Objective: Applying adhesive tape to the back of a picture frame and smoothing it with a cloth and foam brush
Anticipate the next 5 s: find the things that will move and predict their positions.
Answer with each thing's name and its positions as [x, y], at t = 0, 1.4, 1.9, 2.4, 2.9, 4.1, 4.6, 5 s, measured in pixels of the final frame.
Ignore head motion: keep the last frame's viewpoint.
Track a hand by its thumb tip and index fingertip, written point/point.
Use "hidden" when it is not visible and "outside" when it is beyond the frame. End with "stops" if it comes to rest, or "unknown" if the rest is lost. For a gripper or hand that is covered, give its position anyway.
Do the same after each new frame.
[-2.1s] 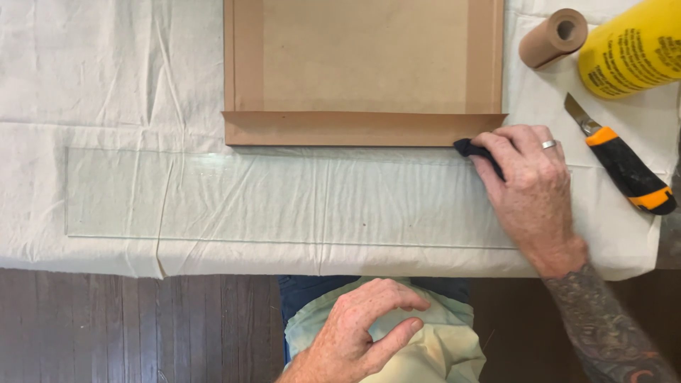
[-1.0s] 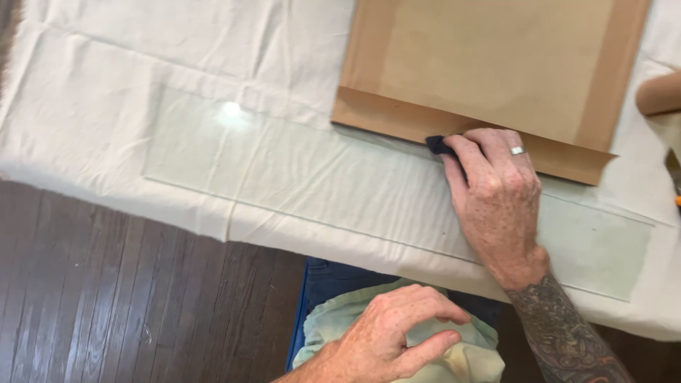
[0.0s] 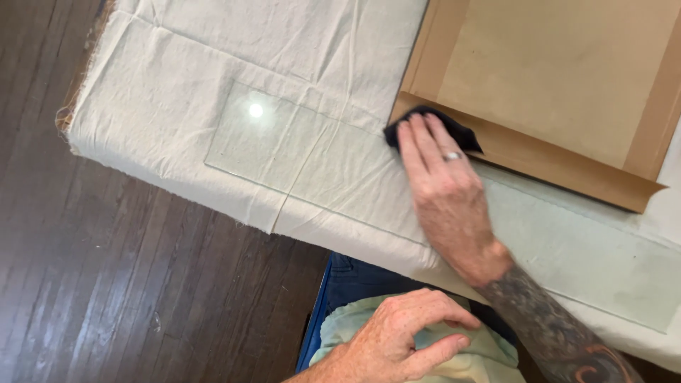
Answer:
black cloth: [434, 128] [668, 186] [655, 200] [531, 134] [429, 100] [427, 114] [427, 112] [445, 105]
left hand: [469, 340]/[476, 325] [561, 367]/[558, 354] [546, 359]/[544, 347] [507, 351]/[512, 336] [470, 342]/[480, 326] [451, 324]/[457, 313] [453, 329]/[460, 316] [450, 330]/[456, 315]
right hand: [418, 161]/[401, 123] [635, 222]/[646, 183] [627, 231]/[636, 191] [500, 185]/[494, 142] [408, 159]/[397, 115] [410, 108]/[405, 108] [407, 110]/[407, 104] [426, 74]/[422, 62]

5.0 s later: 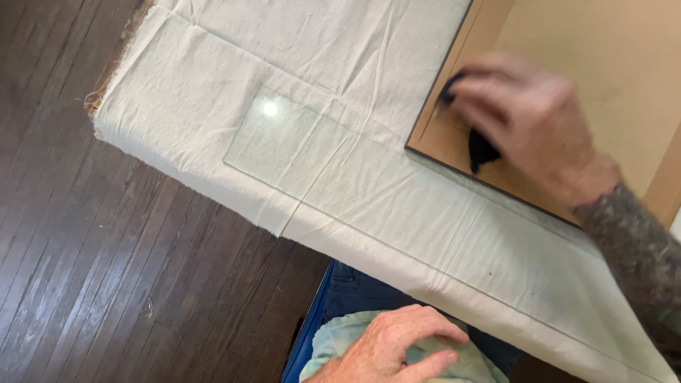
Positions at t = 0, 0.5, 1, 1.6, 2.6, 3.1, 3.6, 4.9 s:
black cloth: [473, 130] [466, 157] [453, 150] [425, 176] [467, 151] [601, 242] [670, 280] [660, 286]
left hand: [457, 355]/[464, 340] [455, 354]/[463, 341] [450, 353]/[458, 338] [472, 370]/[481, 356] outside/[504, 371] outside outside outside
right hand: [458, 98]/[456, 86] [431, 131]/[425, 129] [455, 141]/[435, 148] [420, 145]/[420, 145] [447, 156]/[437, 158] [597, 232]/[579, 215] outside/[676, 251] [656, 246]/[662, 238]

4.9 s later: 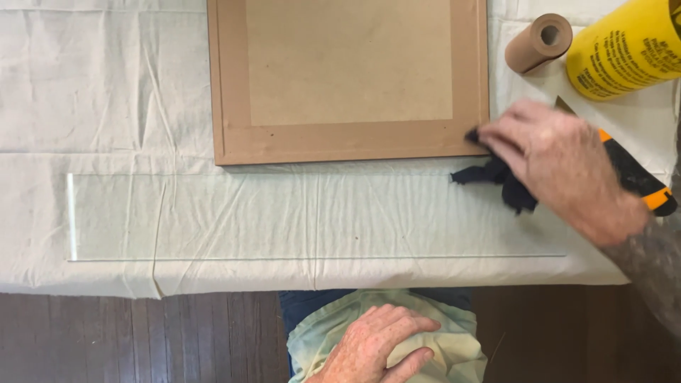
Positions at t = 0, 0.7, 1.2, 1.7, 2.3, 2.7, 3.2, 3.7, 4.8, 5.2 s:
black cloth: [500, 173] [439, 170] [259, 171] [253, 176] [342, 248] [415, 273] [453, 222] [220, 155] [211, 137] [224, 137]
left hand: [432, 350]/[434, 327] [415, 343]/[421, 319] [379, 342]/[393, 314] [363, 344]/[378, 316] [235, 209]/[220, 183] [261, 169]/[225, 130] [249, 183]/[228, 148] [254, 199]/[211, 167] [248, 200]/[210, 172] [239, 199]/[207, 170]
right hand: [480, 140]/[484, 129] [439, 151]/[427, 146] [257, 154]/[238, 156] [241, 163]/[240, 159] [318, 214]/[309, 194] [405, 239]/[403, 211] [463, 168]/[455, 156] [210, 164]/[206, 156] [206, 137]/[212, 134] [217, 143]/[212, 136]

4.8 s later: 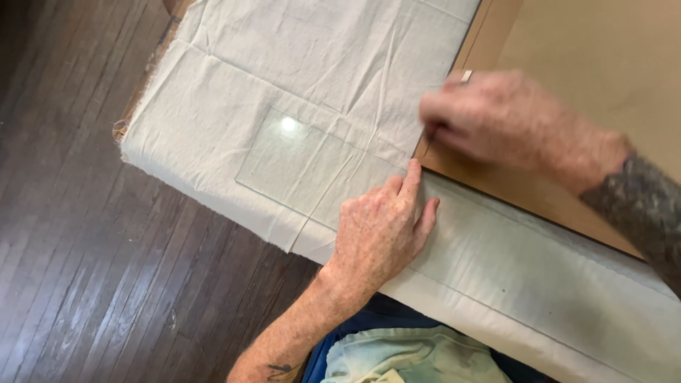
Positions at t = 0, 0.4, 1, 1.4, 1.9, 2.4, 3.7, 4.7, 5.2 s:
black cloth: [436, 132] [453, 138] [507, 195] [646, 254] outside outside outside outside outside
left hand: [433, 201]/[412, 160] [427, 197]/[414, 158] [428, 197]/[416, 162] [418, 187]/[403, 161] [584, 283]/[588, 239] [613, 288]/[621, 234] [668, 257]/outside [621, 288]/[642, 240] [634, 308]/[641, 250]
right hand: [430, 129]/[441, 130] [441, 139]/[444, 132] [507, 185]/[517, 194] [659, 255]/[669, 266] outside outside outside outside outside

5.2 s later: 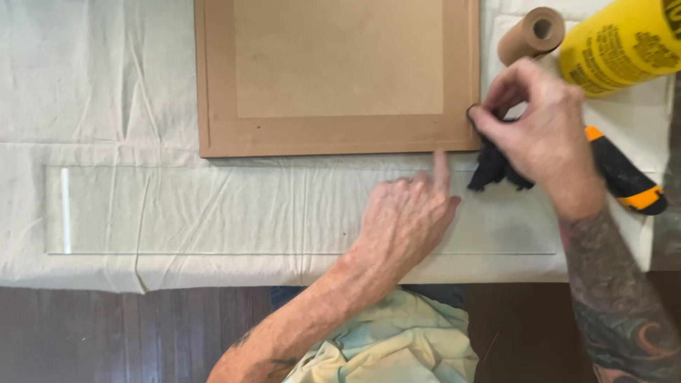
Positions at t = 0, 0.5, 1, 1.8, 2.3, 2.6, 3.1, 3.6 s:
black cloth: [495, 162] [502, 163] [498, 161] [407, 140] [249, 144] [219, 148] [352, 232] outside
left hand: [457, 202]/[439, 150] [421, 254]/[402, 221] [414, 262]/[398, 229] [369, 272]/[353, 244] [348, 280]/[329, 251] [337, 287]/[318, 266] [307, 338]/[267, 260] outside
right hand: [474, 115]/[491, 108] [474, 139]/[481, 139] [477, 138]/[478, 139] [409, 146]/[408, 141] [252, 137]/[258, 143] [218, 138]/[226, 148] [318, 209]/[316, 195] [210, 209]/[175, 179]

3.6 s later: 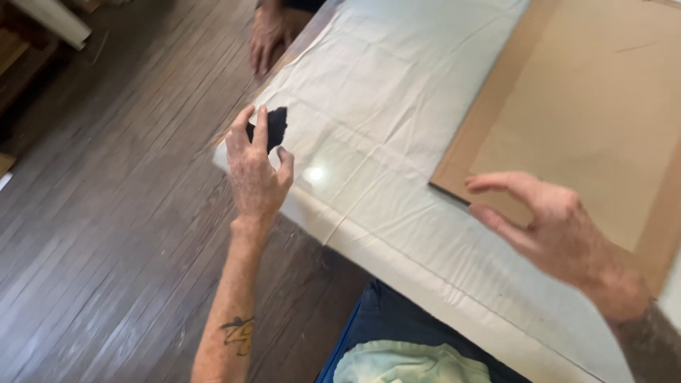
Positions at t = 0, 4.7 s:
black cloth: [269, 128] [324, 122]
left hand: [287, 152]/[267, 115] outside

